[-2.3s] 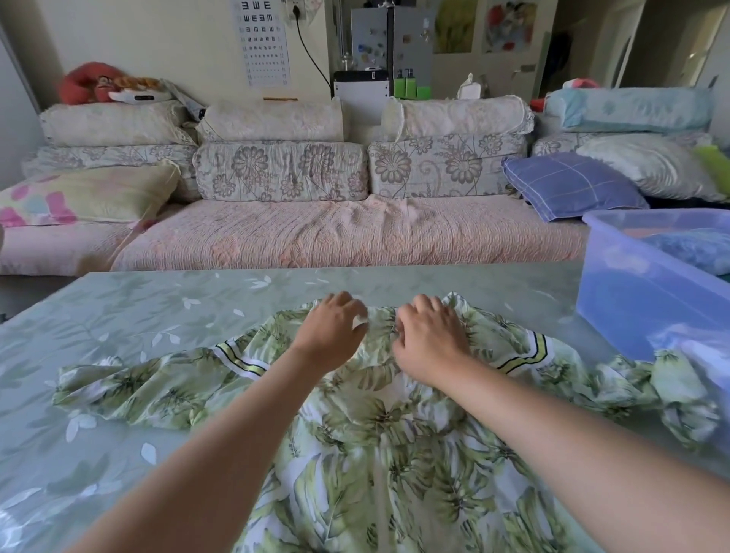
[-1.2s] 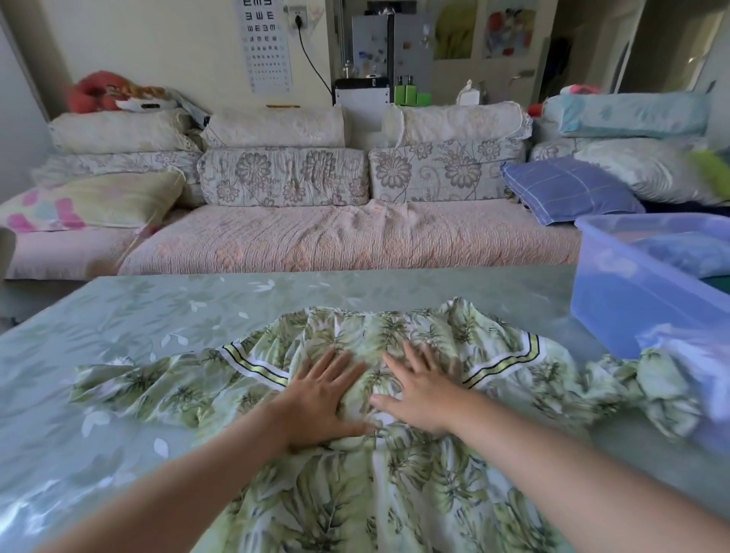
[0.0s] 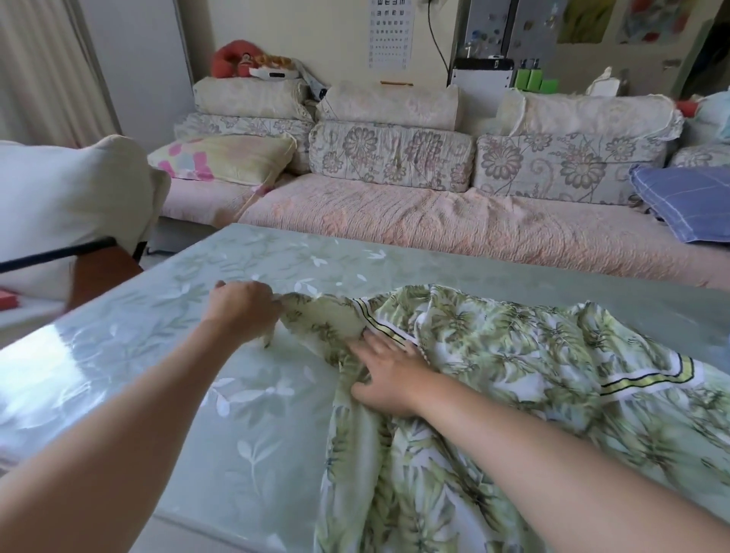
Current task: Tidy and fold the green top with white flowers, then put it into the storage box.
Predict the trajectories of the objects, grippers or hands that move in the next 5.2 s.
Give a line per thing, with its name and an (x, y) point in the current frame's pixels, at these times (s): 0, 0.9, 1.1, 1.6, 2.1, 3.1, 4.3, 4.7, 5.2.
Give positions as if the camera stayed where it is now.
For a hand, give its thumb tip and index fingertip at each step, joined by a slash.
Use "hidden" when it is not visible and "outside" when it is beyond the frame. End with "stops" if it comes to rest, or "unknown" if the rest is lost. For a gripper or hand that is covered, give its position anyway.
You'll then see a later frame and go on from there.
green leaf-print top: (490, 428) (495, 431) (499, 421) (500, 421) (512, 418) (538, 429) (583, 396) (566, 442) (533, 432)
left hand: (266, 302)/(262, 311) (436, 275)/(448, 256) (424, 292)/(444, 293) (476, 372)/(467, 316) (465, 346)/(433, 296) (563, 396)/(541, 348) outside (560, 350)/(570, 338) (453, 356)/(466, 331)
right hand: (354, 385)/(347, 334) (467, 309)/(463, 311) (539, 331)/(542, 334) (555, 337)/(551, 351) (598, 344)/(564, 323) (582, 393)/(576, 356) outside (614, 335)/(599, 313) (635, 416)/(599, 368)

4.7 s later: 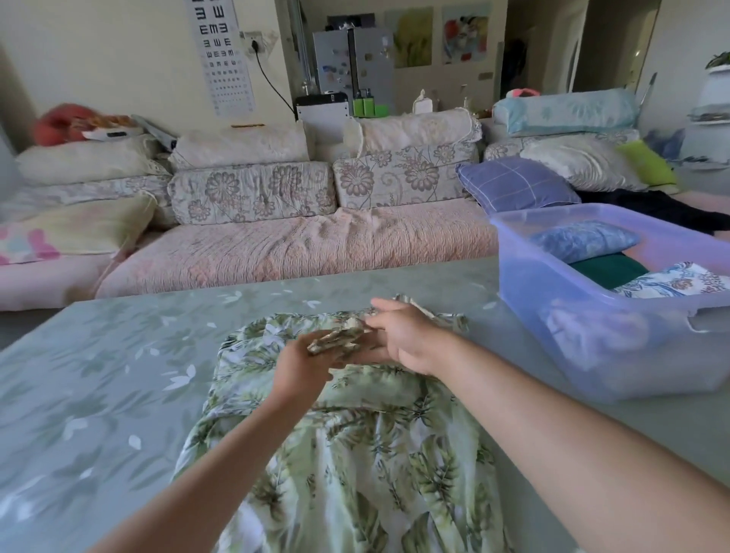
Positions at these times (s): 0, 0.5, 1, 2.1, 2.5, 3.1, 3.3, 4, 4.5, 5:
green leaf-print top: (348, 422) (342, 421) (336, 421) (340, 418) (337, 409) (341, 401) (339, 388) (335, 381) (335, 396) (326, 434)
left hand: (334, 349)/(340, 336) (268, 378)/(283, 352) (245, 384)/(272, 366) (305, 381)/(289, 354) (279, 341)/(274, 347) (264, 331)/(275, 325) (260, 313)/(267, 313) (306, 342)/(288, 320) (323, 363)/(313, 331) (257, 380)/(255, 376)
right hand: (364, 325)/(365, 309) (407, 381)/(387, 350) (390, 377)/(367, 340) (388, 369)/(384, 336) (389, 349)/(378, 337) (395, 328)/(381, 317) (385, 308)/(383, 298) (334, 341)/(349, 315) (327, 361)/(326, 331) (293, 388)/(304, 370)

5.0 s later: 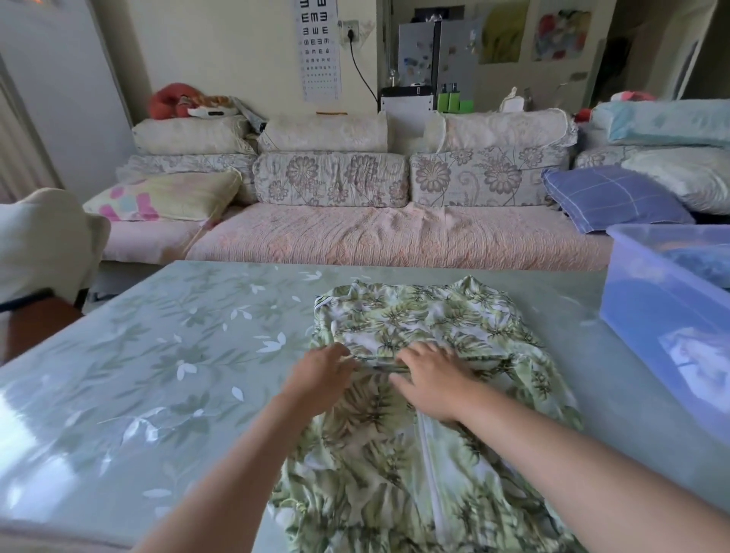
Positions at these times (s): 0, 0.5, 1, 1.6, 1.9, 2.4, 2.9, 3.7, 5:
green leaf-print top: (416, 422) (408, 401) (435, 387) (438, 384) (451, 380) (444, 372) (442, 372) (443, 375) (480, 417)
left hand: (355, 357)/(349, 353) (323, 346)/(319, 344) (420, 344)/(421, 318) (419, 359)/(407, 365) (412, 327)/(416, 338) (423, 361)/(413, 312) (410, 302)/(413, 284) (406, 300)/(396, 289) (492, 471)/(492, 496)
right hand: (389, 370)/(395, 355) (387, 364)/(355, 339) (415, 307)/(416, 292) (429, 321)/(415, 312) (447, 347)/(450, 351) (412, 302)/(400, 278) (418, 292)/(417, 271) (419, 315)/(430, 295) (476, 378)/(466, 394)

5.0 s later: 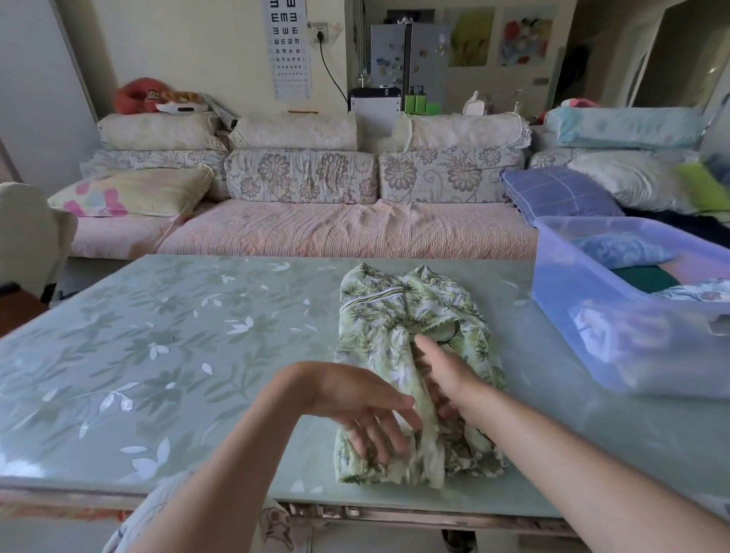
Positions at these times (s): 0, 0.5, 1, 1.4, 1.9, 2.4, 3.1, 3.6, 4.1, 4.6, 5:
green leaf-print top: (411, 371) (414, 372) (409, 372) (411, 378) (411, 366) (421, 358) (386, 344) (380, 349) stops
left hand: (411, 405)/(414, 428) (400, 453)/(383, 377) (377, 362)/(376, 336) (394, 369)/(376, 330) (412, 331)/(402, 304) (432, 316)/(417, 291) (379, 258)/(371, 267) (352, 282)/(365, 262) (373, 294)/(362, 279) (357, 289)/(342, 276) (361, 290)/(356, 275)
right hand: (410, 341)/(406, 358) (435, 389)/(423, 340) (395, 391)/(399, 369) (392, 393)/(399, 340) (410, 339)/(414, 303) (451, 303)/(481, 302) (367, 281)/(366, 289) (373, 318)/(376, 285) (372, 297)/(374, 290) (365, 292)/(369, 273) (366, 294)/(375, 275)

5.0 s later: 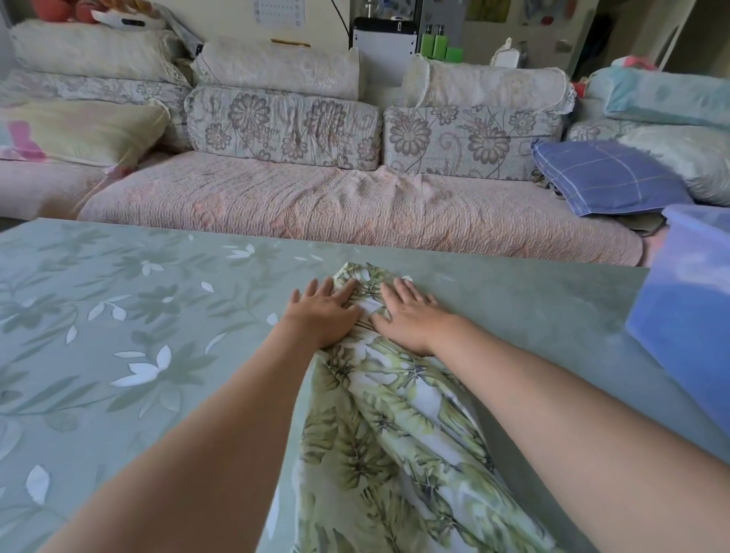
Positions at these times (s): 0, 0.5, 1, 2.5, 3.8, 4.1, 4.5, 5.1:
green leaf-print top: (394, 410) (403, 438) outside outside (389, 550) outside outside (392, 498)
left hand: (361, 304)/(354, 275) (390, 300)/(385, 274) outside/(480, 543) outside/(315, 477) outside/(382, 525) outside unknown
right hand: (371, 311)/(384, 278) (426, 349)/(432, 315) outside/(520, 510) outside outside/(402, 457) outside outside outside/(448, 485)

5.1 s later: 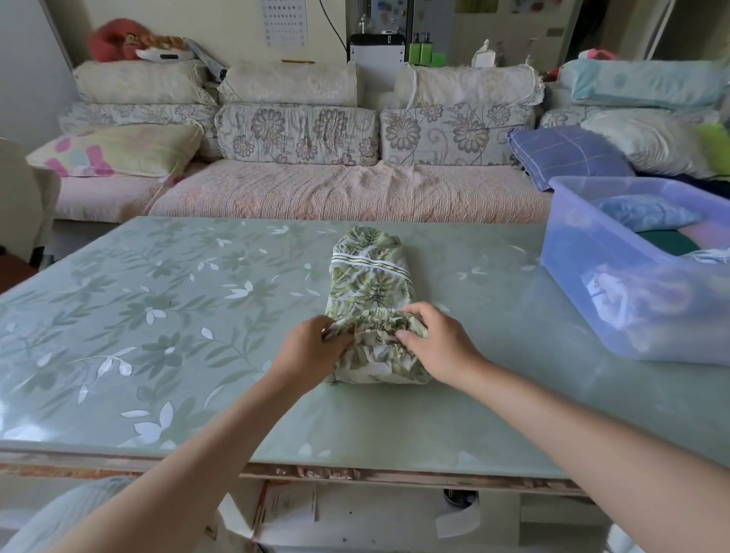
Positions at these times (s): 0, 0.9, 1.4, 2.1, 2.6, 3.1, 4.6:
green leaf-print top: (374, 310) (374, 300) (372, 291) (385, 307) (387, 298) (393, 297) (392, 308)
left hand: (346, 332)/(336, 336) (347, 304)/(351, 294) (385, 353)/(381, 313) (356, 327)/(338, 336) (404, 348)/(391, 303) (372, 336)/(359, 333) (352, 306)/(342, 288)
right hand: (397, 332)/(401, 311) (405, 311)/(410, 317) (380, 362)/(379, 312) (419, 315)/(444, 321) (424, 294)/(433, 302) (439, 298)/(450, 291) (423, 303)/(433, 293)

